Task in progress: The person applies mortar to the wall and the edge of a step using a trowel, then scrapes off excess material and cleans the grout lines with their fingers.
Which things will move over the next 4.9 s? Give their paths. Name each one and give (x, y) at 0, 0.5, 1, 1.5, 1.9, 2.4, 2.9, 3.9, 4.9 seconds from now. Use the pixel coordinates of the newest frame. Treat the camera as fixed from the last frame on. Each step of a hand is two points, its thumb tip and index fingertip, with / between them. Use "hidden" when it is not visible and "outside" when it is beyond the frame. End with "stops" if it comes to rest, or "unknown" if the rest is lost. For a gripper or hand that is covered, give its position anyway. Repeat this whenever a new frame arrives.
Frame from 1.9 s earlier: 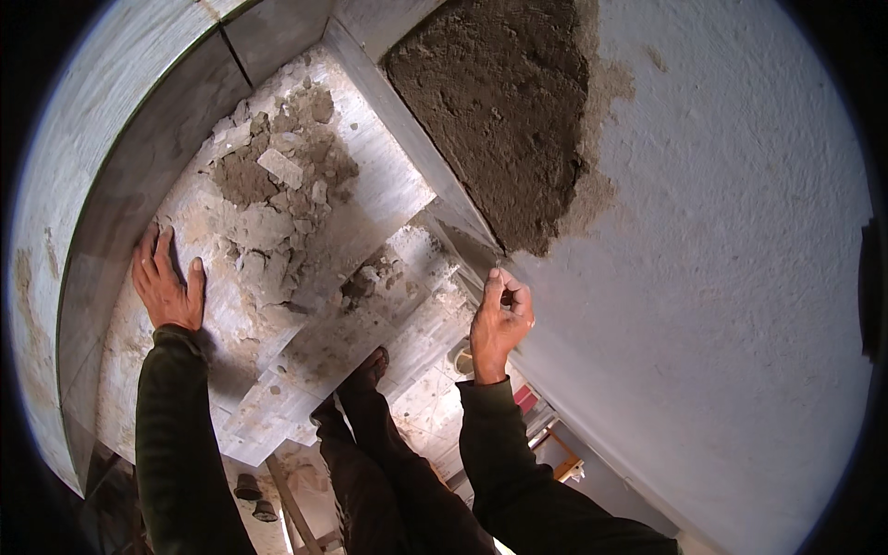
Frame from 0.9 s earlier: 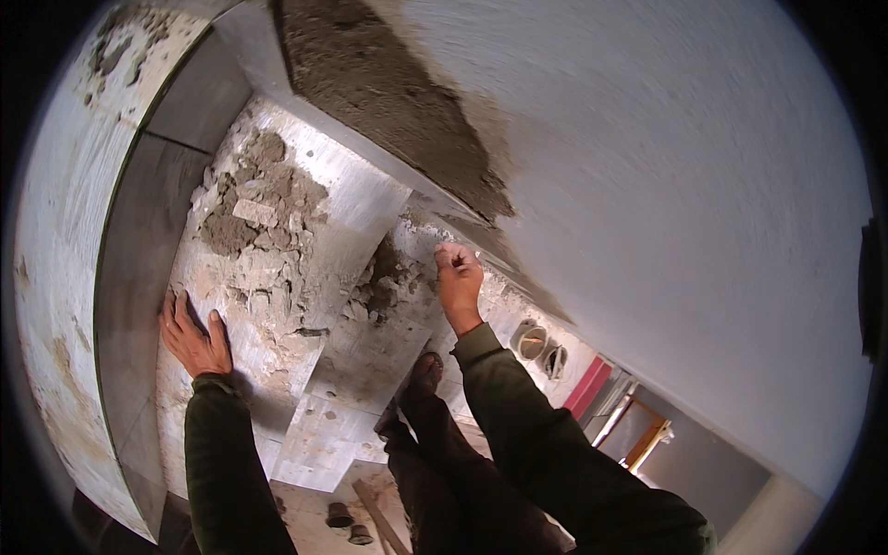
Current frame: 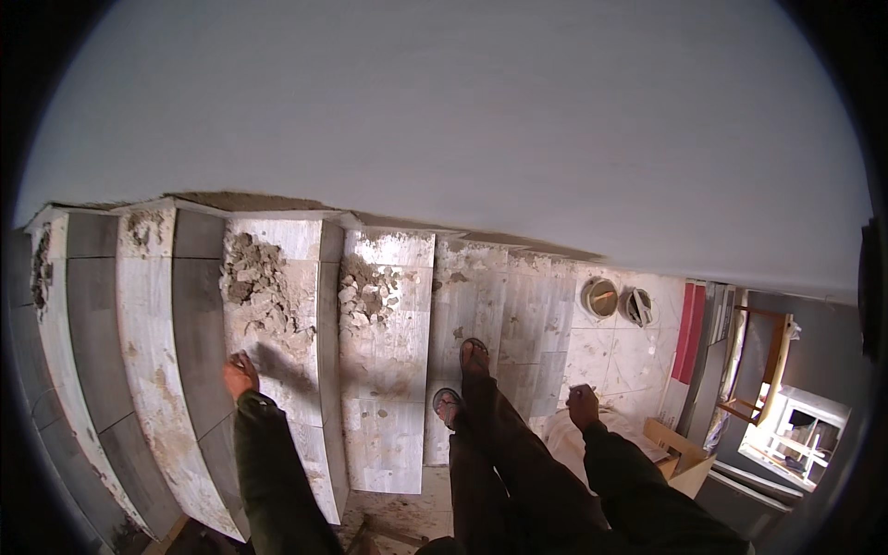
left hand: (245, 352)/(239, 353) (312, 456)/(311, 452) (314, 444)/(310, 431) (436, 375)/(423, 350) (664, 430)/(657, 422) (690, 399)/(684, 402) (656, 332)/(655, 334) (749, 406)/(746, 401) (668, 469)/(662, 467)
right hand: (572, 389)/(569, 390) (565, 416)/(565, 411) (606, 474)/(597, 479) (622, 423)/(614, 426) (665, 448)/(654, 450) (691, 402)/(685, 399) (693, 365)/(690, 362) (701, 327)/(699, 327) (666, 344)/(669, 344)

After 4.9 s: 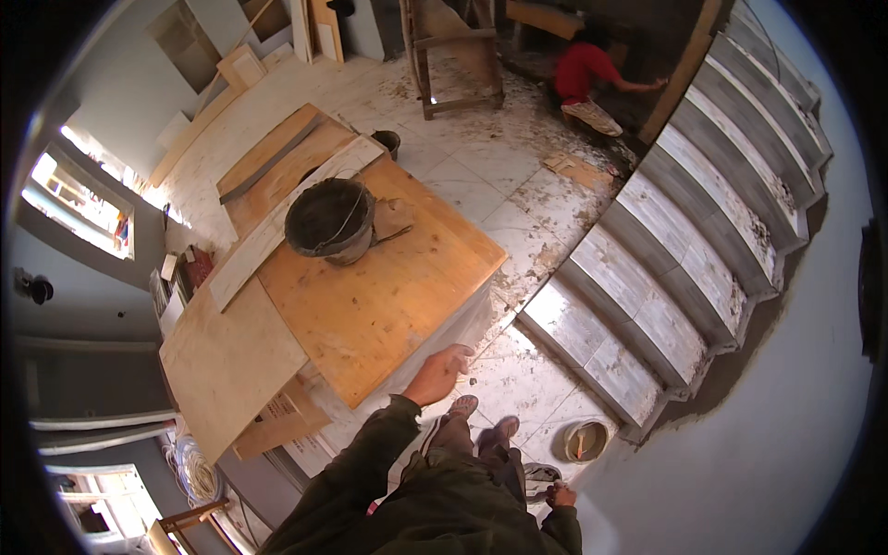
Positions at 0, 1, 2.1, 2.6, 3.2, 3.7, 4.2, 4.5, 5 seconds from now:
long flat plastering float: (537, 487) (537, 487) (537, 487) (537, 487) (537, 487) (537, 487) (537, 487) (532, 483) (536, 512)
left hand: (456, 358)/(467, 353) (416, 286)/(415, 282) unknown
right hand: (555, 479)/(553, 483) (560, 428)/(559, 432) (531, 445)/(522, 450) (511, 499)/(509, 500) (584, 467)/(580, 465) (491, 509)/(487, 509) (511, 488)/(505, 496) (515, 485)/(516, 496) (529, 514)/(533, 515)

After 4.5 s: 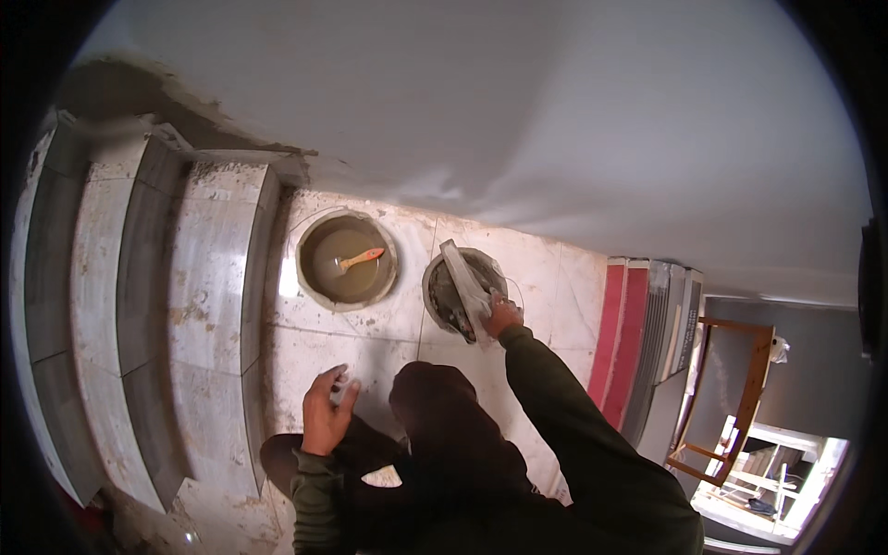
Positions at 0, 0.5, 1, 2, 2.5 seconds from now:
long flat plastering float: (468, 290) (526, 270) (564, 316) (536, 350) (479, 347)
small mortar trowel: (457, 319) (459, 316) (453, 298) (460, 302) (439, 309)
left hand: (357, 381)/(345, 365) (468, 320)/(456, 314) (476, 324)/(456, 313) (463, 323)/(450, 302) (433, 330)/(434, 311)
right hand: (484, 312)/(499, 291) (530, 273)/(528, 262) (575, 325)/(573, 311) (540, 350)/(540, 342) (484, 352)/(486, 339)

